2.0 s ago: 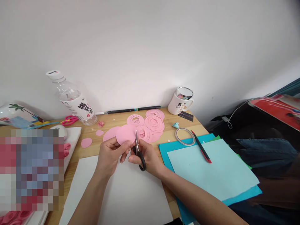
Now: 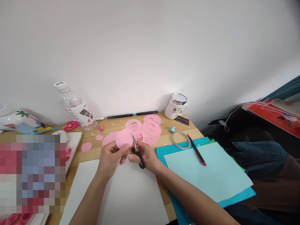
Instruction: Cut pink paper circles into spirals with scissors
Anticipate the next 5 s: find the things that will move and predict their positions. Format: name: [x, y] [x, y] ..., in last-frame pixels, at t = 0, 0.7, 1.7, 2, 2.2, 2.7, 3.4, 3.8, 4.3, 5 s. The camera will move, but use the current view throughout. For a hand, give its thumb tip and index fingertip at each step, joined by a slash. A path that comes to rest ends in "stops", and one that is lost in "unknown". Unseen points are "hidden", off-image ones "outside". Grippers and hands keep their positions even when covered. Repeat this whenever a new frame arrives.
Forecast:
right hand: [128, 162]/[131, 151] [126, 162]/[131, 153] [126, 164]/[129, 155] [125, 164]/[130, 156] [125, 166]/[130, 157] [125, 168]/[130, 155] [125, 166]/[130, 157] [125, 167]/[129, 155] [125, 168]/[130, 156] [124, 167]/[130, 158]

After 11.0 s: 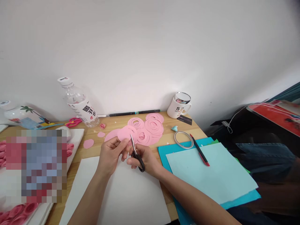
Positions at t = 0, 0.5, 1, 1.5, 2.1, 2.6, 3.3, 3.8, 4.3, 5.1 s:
black-handled scissors: [135, 153] [137, 152] [137, 152] [136, 153] [136, 153] [137, 152] [137, 152] [136, 153] [136, 152] [143, 141]
pink paper circle with spiral cut: [125, 134] [129, 136] [129, 135] [127, 136] [129, 136] [129, 136] [129, 134] [127, 134] [130, 137] [131, 142]
left hand: [128, 140]/[127, 148] [132, 142]/[130, 149] [130, 141]/[126, 149] [126, 139]/[123, 146] [132, 143]/[129, 151] [131, 142]/[128, 152] [128, 141]/[126, 147] [125, 138]/[125, 143] [131, 144]/[127, 153] [140, 166]/[142, 169]
right hand: [127, 166]/[132, 156] [129, 164]/[132, 152] [128, 163]/[132, 154] [127, 165]/[132, 155] [128, 165]/[133, 154] [129, 164]/[131, 154] [127, 163]/[133, 154] [126, 164]/[131, 157] [127, 168]/[132, 153] [142, 144]/[142, 137]

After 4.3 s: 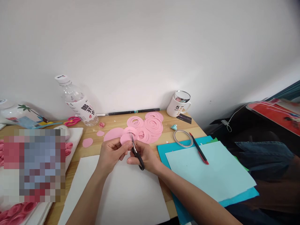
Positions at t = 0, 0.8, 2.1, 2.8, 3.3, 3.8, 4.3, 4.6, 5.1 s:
black-handled scissors: [135, 151] [142, 140] [139, 140] [158, 129] [143, 139] [140, 142] [149, 136] [148, 137] [136, 153]
pink paper circle with spiral cut: [129, 136] [130, 141] [128, 142] [142, 135] stops
small pink paper disc: hidden [138, 162] [140, 182] stops
large pink paper circle: [113, 134] [113, 134] [113, 134] [113, 134] [113, 134] [113, 137] [116, 132] [134, 135] [119, 131]
left hand: [130, 143]/[126, 152] [139, 165]/[141, 168] [118, 144]/[121, 146] [114, 145]/[118, 147] [113, 146]/[117, 147] [115, 146]/[118, 149] [114, 136]/[114, 137] [128, 139]/[127, 141] [127, 138]/[128, 145]
right hand: [126, 167]/[131, 152] [141, 143]/[141, 136] [142, 142]/[139, 137] [153, 127]/[158, 125] [134, 142]/[138, 137] [132, 148]/[133, 140] [139, 137]/[141, 131] [137, 142]/[141, 136] [127, 168]/[129, 153]

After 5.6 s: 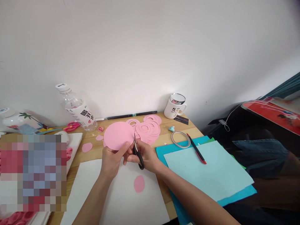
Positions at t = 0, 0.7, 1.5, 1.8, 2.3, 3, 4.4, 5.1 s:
left hand: [129, 143]/[129, 151] [129, 142]/[128, 152] [129, 144]/[126, 154] [129, 144]/[126, 155] [130, 144]/[124, 155] [129, 144]/[121, 156] [131, 145]/[124, 155] [128, 142]/[126, 152]

